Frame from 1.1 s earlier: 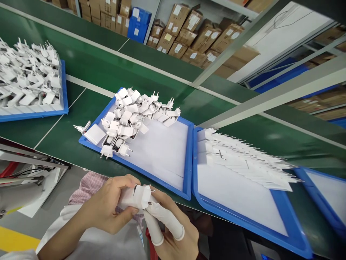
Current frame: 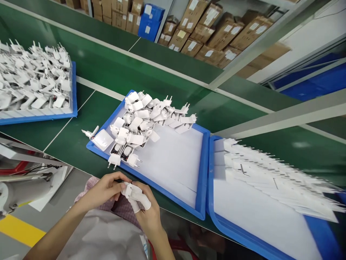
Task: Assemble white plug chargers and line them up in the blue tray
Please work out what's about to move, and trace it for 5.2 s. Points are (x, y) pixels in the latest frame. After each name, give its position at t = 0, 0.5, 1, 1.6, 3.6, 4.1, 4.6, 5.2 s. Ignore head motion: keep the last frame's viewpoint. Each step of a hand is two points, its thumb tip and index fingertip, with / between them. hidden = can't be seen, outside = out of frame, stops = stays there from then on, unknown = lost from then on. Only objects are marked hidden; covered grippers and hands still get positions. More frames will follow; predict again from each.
white plug charger: (129, 191) (131, 194) (132, 195) (130, 193) (258, 185) (231, 176) stops
white plug charger: (187, 123) (187, 123) (187, 123) (187, 123) (187, 123) (188, 120) (183, 165) (134, 198)
right hand: (131, 194)/(129, 187) (140, 190)/(137, 185) unknown

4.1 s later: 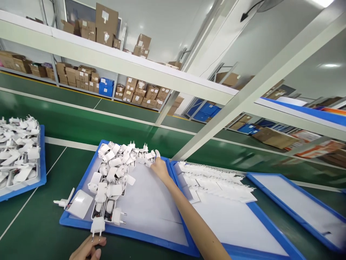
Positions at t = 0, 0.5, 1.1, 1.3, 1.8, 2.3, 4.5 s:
white plug charger: (152, 158) (160, 205) outside outside outside outside outside
right hand: (147, 160)/(150, 160) (162, 206)/(159, 191) outside outside/(138, 257) outside outside outside

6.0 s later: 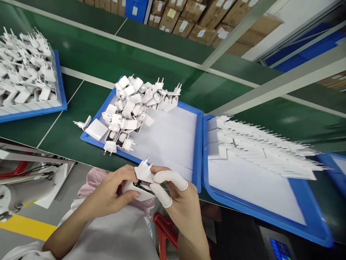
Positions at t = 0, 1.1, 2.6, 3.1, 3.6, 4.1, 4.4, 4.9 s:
white plug charger: (139, 182) (139, 193) (138, 182) (143, 185) (134, 184) (135, 195) (129, 179) (128, 173)
left hand: (136, 192)/(136, 183) (138, 203)/(139, 180) (137, 189)/(136, 178) (137, 184)/(143, 184) (134, 194)/(129, 166) (136, 208)/(133, 188) (124, 182)/(131, 171) (126, 168)/(128, 167)
right hand: (151, 182)/(153, 184) (154, 208)/(150, 184) (141, 185)/(141, 174) (143, 184)/(146, 175) (141, 192)/(145, 183) (142, 202)/(139, 191) (129, 187)/(130, 173) (131, 178)/(129, 170)

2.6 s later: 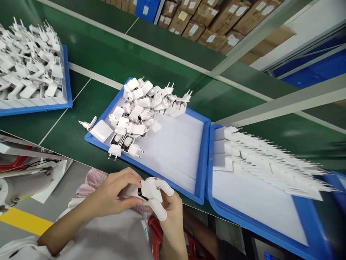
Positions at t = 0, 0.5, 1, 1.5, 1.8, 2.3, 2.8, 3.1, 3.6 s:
white plug charger: (143, 191) (149, 197) (141, 196) (142, 210) (134, 188) (132, 178) (131, 177) (132, 175) (133, 178)
left hand: (142, 199)/(142, 187) (144, 194)/(149, 195) (140, 206)/(137, 176) (142, 221)/(141, 201) (129, 190)/(136, 178) (130, 173)/(131, 172) (131, 172)/(134, 173) (131, 171)/(134, 173) (130, 168)/(133, 175)
right hand: (146, 194)/(146, 183) (148, 194)/(152, 184) (146, 202)/(153, 195) (147, 215)/(147, 205) (132, 194)/(135, 181) (134, 184)/(132, 176) (138, 179)/(137, 172) (138, 175)/(137, 174) (138, 177)/(136, 173)

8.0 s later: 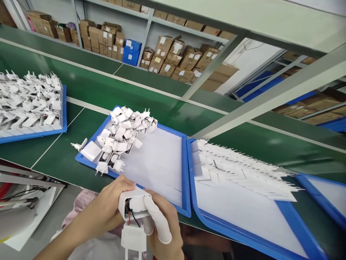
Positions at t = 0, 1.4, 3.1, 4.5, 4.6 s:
white plug charger: (134, 211) (125, 205) (106, 207) (115, 191) (115, 189)
left hand: (131, 206)/(138, 193) (119, 198)/(126, 192) (120, 220)/(115, 191) (114, 183)/(118, 188) (115, 182)/(119, 189)
right hand: (148, 212)/(149, 195) (131, 207)/(126, 199) (122, 210)/(116, 197) (127, 191)/(122, 187) (124, 190)/(120, 188)

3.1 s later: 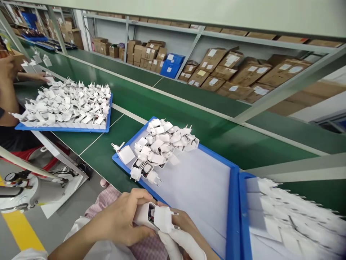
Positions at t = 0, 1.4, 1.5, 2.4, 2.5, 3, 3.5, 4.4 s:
white plug charger: (153, 217) (148, 208) (148, 207) (146, 202) (146, 202) (146, 204) (160, 206) outside
left hand: (151, 236)/(151, 203) (146, 193)/(146, 200) (147, 192)/(147, 200) (147, 189)/(148, 200) (147, 188)/(149, 199) (146, 191)/(148, 197) (133, 188)/(135, 187) (141, 202)/(142, 199)
right hand: (162, 226)/(158, 210) (157, 207)/(150, 200) (155, 205)/(148, 200) (151, 196)/(151, 200) (152, 196)/(152, 202) (151, 203)/(149, 202) (167, 216)/(163, 208) outside

